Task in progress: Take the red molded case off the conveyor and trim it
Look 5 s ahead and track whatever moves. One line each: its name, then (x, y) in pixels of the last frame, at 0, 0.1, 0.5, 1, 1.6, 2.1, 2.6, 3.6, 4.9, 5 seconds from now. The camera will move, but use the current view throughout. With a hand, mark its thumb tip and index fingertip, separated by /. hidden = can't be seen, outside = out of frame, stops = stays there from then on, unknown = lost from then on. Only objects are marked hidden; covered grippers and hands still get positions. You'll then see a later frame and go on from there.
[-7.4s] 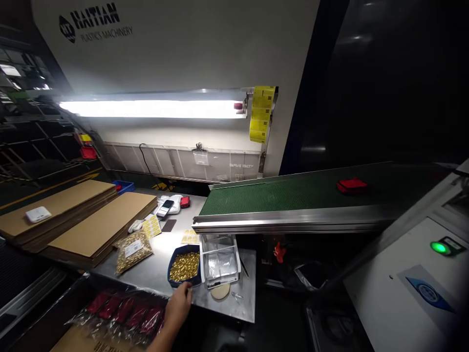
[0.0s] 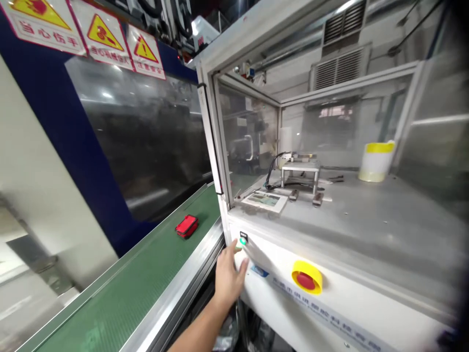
red and black molded case: (187, 226) (187, 226) (191, 225) outside hidden hidden hidden hidden hidden hidden
left hand: (241, 259)/(235, 245) (211, 241)/(212, 244) (190, 227)/(173, 220) outside unknown

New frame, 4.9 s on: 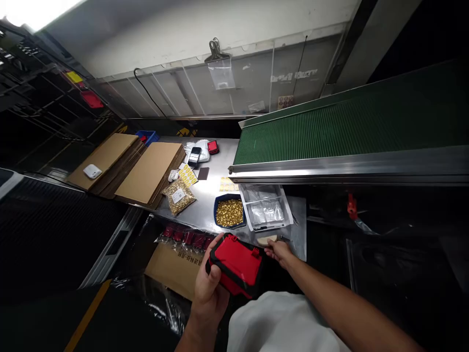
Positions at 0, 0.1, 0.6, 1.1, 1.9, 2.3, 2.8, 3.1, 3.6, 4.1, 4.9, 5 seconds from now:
red and black molded case: (236, 265) (235, 265) (229, 264) (225, 265) (249, 256) (257, 264) (248, 321) (250, 326) (255, 323) (270, 293) (297, 299) (290, 286)
metal nail clipper: (286, 238) (286, 238) (286, 238) (286, 238) (299, 248) (301, 239) (281, 268) (275, 281) (282, 281) (291, 259) (316, 246) (334, 239)
left hand: (214, 263)/(217, 236) (214, 263)/(215, 236) (215, 290)/(206, 234) (209, 304)/(208, 230) (238, 282)/(228, 225) (246, 295)/(237, 230) (220, 311)/(258, 276) (223, 314)/(263, 280) (227, 315)/(265, 281) (285, 330)/(253, 262) (307, 327)/(297, 255) (317, 340)/(289, 247)
right hand: (267, 239)/(266, 242) (266, 238)/(265, 241) (273, 237)/(274, 239) (289, 242)/(289, 239) (301, 252)/(300, 248) (304, 239)/(297, 237) (283, 284)/(281, 263) (276, 300)/(273, 279) (280, 295)/(276, 282) (296, 249)/(286, 254) (331, 244)/(321, 240) (350, 236)/(340, 235)

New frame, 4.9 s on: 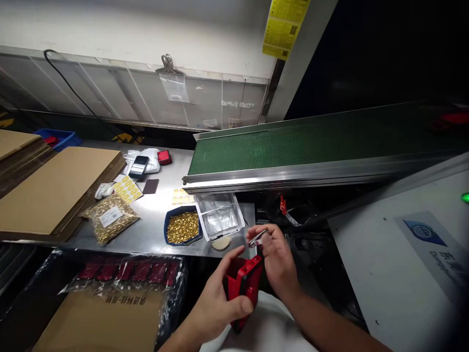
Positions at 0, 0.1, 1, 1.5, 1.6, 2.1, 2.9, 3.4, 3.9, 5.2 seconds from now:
red and black molded case: (244, 287) (238, 278) (229, 280) (226, 282) (224, 280) (221, 282) (224, 302) (220, 304) (221, 311) (218, 318)
metal nail clipper: (256, 238) (268, 229) (258, 267) (257, 246) (261, 249) (271, 250) (263, 262) (252, 266) (262, 256) (251, 280)
left hand: (250, 305)/(245, 250) (258, 313)/(238, 245) (252, 327)/(222, 246) (244, 340)/(229, 249) (242, 329)/(227, 246) (242, 328)/(227, 247) (224, 313)/(230, 267) (223, 310)/(225, 267) (228, 316)/(227, 272) (228, 326)/(224, 281)
right hand: (266, 233)/(260, 232) (277, 225)/(272, 226) (242, 288)/(240, 255) (257, 238)/(249, 234) (261, 251)/(251, 232) (269, 235)/(255, 238) (267, 269)/(265, 253) (255, 272)/(254, 258) (266, 260)/(263, 248) (261, 289)/(255, 274)

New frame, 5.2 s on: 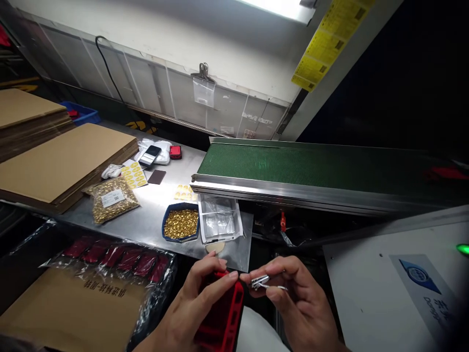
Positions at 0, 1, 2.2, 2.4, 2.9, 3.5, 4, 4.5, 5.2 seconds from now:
red and black molded case: (222, 315) (224, 325) (213, 335) (211, 334) (194, 319) (200, 313) (201, 304) (199, 307) (207, 308)
metal nail clipper: (263, 282) (265, 296) (243, 256) (243, 255) (251, 249) (248, 264) (204, 283) (193, 281) (197, 275)
left hand: (229, 327)/(234, 279) (235, 331)/(232, 286) outside/(215, 295) outside/(202, 284) (177, 292)/(187, 287) (197, 279)/(211, 278) (174, 263)/(204, 255) (172, 261)/(208, 256) (182, 253)/(214, 251)
right hand: (272, 292)/(267, 277) (274, 303)/(272, 291) (241, 261)/(241, 257) (243, 257)/(243, 255) (250, 257)/(252, 255) (252, 262)/(247, 270) (209, 293)/(205, 289) (198, 293)/(194, 290) (205, 281)/(195, 271)

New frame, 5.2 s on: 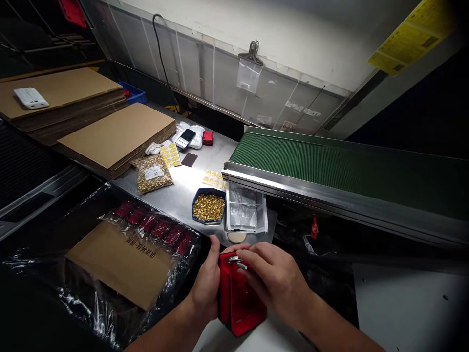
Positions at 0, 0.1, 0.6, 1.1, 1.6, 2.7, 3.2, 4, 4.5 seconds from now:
red and black molded case: (241, 295) (242, 296) (244, 288) (256, 266) (260, 271) (261, 262) (266, 261) (266, 281) (266, 303)
metal nail clipper: (237, 262) (236, 262) (252, 255) (275, 235) (272, 238) (286, 230) (285, 230) (274, 239) (280, 255)
left hand: (218, 237)/(248, 242) (221, 237)/(252, 243) (223, 232)/(253, 244) (237, 239)/(242, 232) (258, 269)/(252, 249) (255, 276)/(248, 258) (259, 281)/(250, 250) (256, 273)/(246, 291) (244, 264)/(259, 272)
right hand: (245, 270)/(236, 258) (244, 270)/(234, 257) (256, 265)/(248, 252) (281, 238)/(269, 244) (279, 234)/(267, 242) (294, 230)/(278, 235) (291, 229)/(280, 237) (277, 237)/(270, 244) (287, 259)/(277, 270)

